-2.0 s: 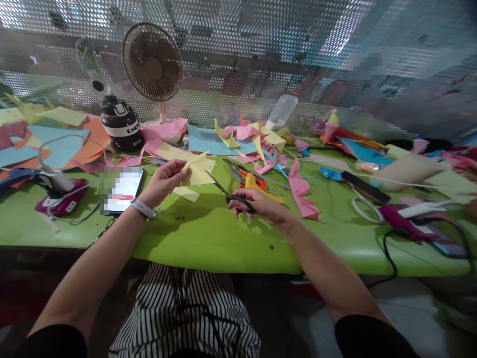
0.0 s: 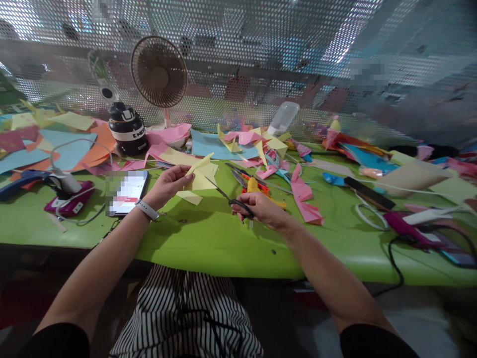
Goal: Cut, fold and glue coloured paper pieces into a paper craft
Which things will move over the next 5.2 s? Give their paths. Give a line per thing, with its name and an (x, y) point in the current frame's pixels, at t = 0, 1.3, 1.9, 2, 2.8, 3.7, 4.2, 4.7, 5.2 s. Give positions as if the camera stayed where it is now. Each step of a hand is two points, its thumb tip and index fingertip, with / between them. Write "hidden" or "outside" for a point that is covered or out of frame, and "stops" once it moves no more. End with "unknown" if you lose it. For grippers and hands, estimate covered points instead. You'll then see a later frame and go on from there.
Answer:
folded yellow paper craft: (203, 173) (207, 178) (208, 181) (208, 181) (210, 179) (199, 168) (204, 165) (207, 162) (202, 175)
black-handled scissors: (232, 201) (227, 200) (228, 201) (228, 201) (228, 202) (264, 159) (263, 163) (262, 166) (261, 170)
left hand: (195, 177)/(195, 171) (199, 182)/(201, 176) (199, 184)/(202, 178) (199, 184)/(202, 177) (200, 185)/(202, 179) (192, 176)/(189, 171) (192, 176)/(193, 172) (190, 169)/(191, 167) (198, 180)/(195, 183)
right hand: (228, 210)/(234, 212) (224, 210)/(232, 212) (222, 212)/(231, 213) (223, 212)/(232, 213) (224, 213)/(232, 212) (261, 165)/(266, 168) (248, 156)/(250, 164) (206, 176)/(201, 177) (211, 190)/(206, 176)

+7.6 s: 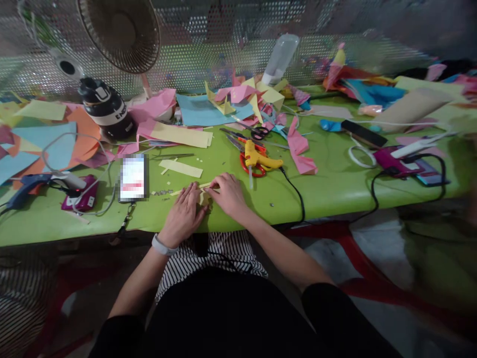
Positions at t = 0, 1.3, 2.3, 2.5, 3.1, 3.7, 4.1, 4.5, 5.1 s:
right hand: (206, 187)/(211, 190) (212, 207)/(208, 194) (209, 189)/(212, 192) (210, 188)/(213, 194) (209, 184)/(211, 192) stops

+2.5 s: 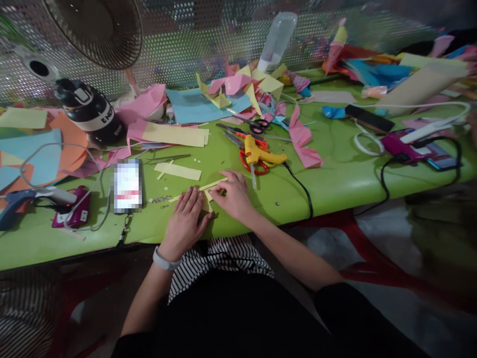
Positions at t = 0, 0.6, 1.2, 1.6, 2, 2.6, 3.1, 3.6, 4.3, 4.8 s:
right hand: (211, 191)/(214, 197) (209, 187)/(212, 195) (209, 189)/(214, 197) (210, 187)/(214, 197) (208, 190)/(214, 197) (209, 188)/(213, 197) (207, 189)/(213, 195) (208, 189)/(213, 192) (207, 188)/(213, 191) (209, 218)/(208, 195)

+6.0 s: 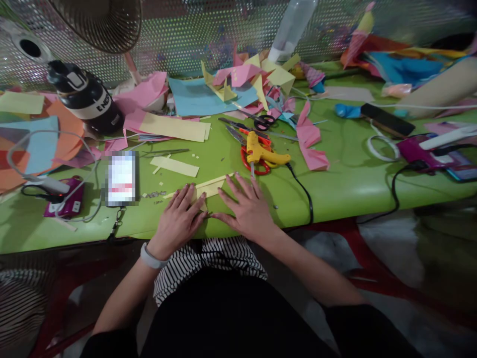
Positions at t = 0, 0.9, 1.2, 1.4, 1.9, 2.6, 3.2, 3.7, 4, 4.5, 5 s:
folded yellow paper craft: (207, 189) (209, 191) (205, 193) (199, 194) (200, 198) (199, 194) (197, 193) (198, 192) stops
left hand: (205, 215)/(205, 195) (215, 197)/(199, 208) (201, 195)/(188, 208) (184, 196)/(185, 191) (191, 213)/(195, 196) (195, 207)/(196, 197) (194, 209)/(194, 193) (194, 210)/(199, 199) (193, 211)/(199, 198) (193, 213)/(201, 198) (200, 217)/(203, 200)
right hand: (212, 216)/(214, 190) (210, 220)/(210, 195) (212, 219)/(211, 195) (211, 212)/(211, 196) (210, 214)/(211, 204) (205, 203)/(203, 198) (198, 196)/(204, 197) (201, 194)/(202, 192) (202, 196)/(197, 190) (202, 206)/(199, 193) (209, 199)/(203, 190)

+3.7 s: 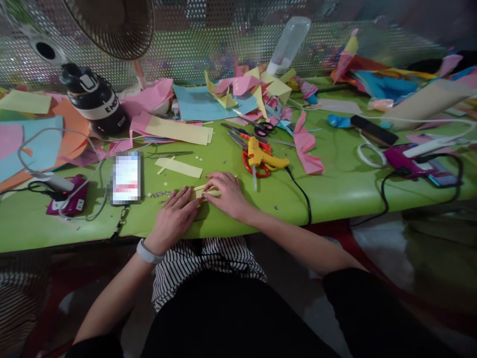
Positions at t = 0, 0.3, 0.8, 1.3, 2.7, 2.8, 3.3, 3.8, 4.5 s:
left hand: (198, 210)/(203, 199) (198, 210)/(203, 198) (198, 212)/(205, 198) (204, 216)/(208, 200) (212, 222)/(205, 195) (212, 222)/(205, 195) (215, 221)/(211, 194) (223, 229)/(212, 194) (225, 226)/(212, 195)
right hand: (204, 194)/(205, 192) (206, 196)/(201, 190) (206, 206)/(203, 194) (213, 199)/(206, 190) (214, 206)/(211, 191) (214, 207)/(210, 191) (212, 218)/(206, 198) (214, 208)/(210, 193) (210, 216)/(206, 191)

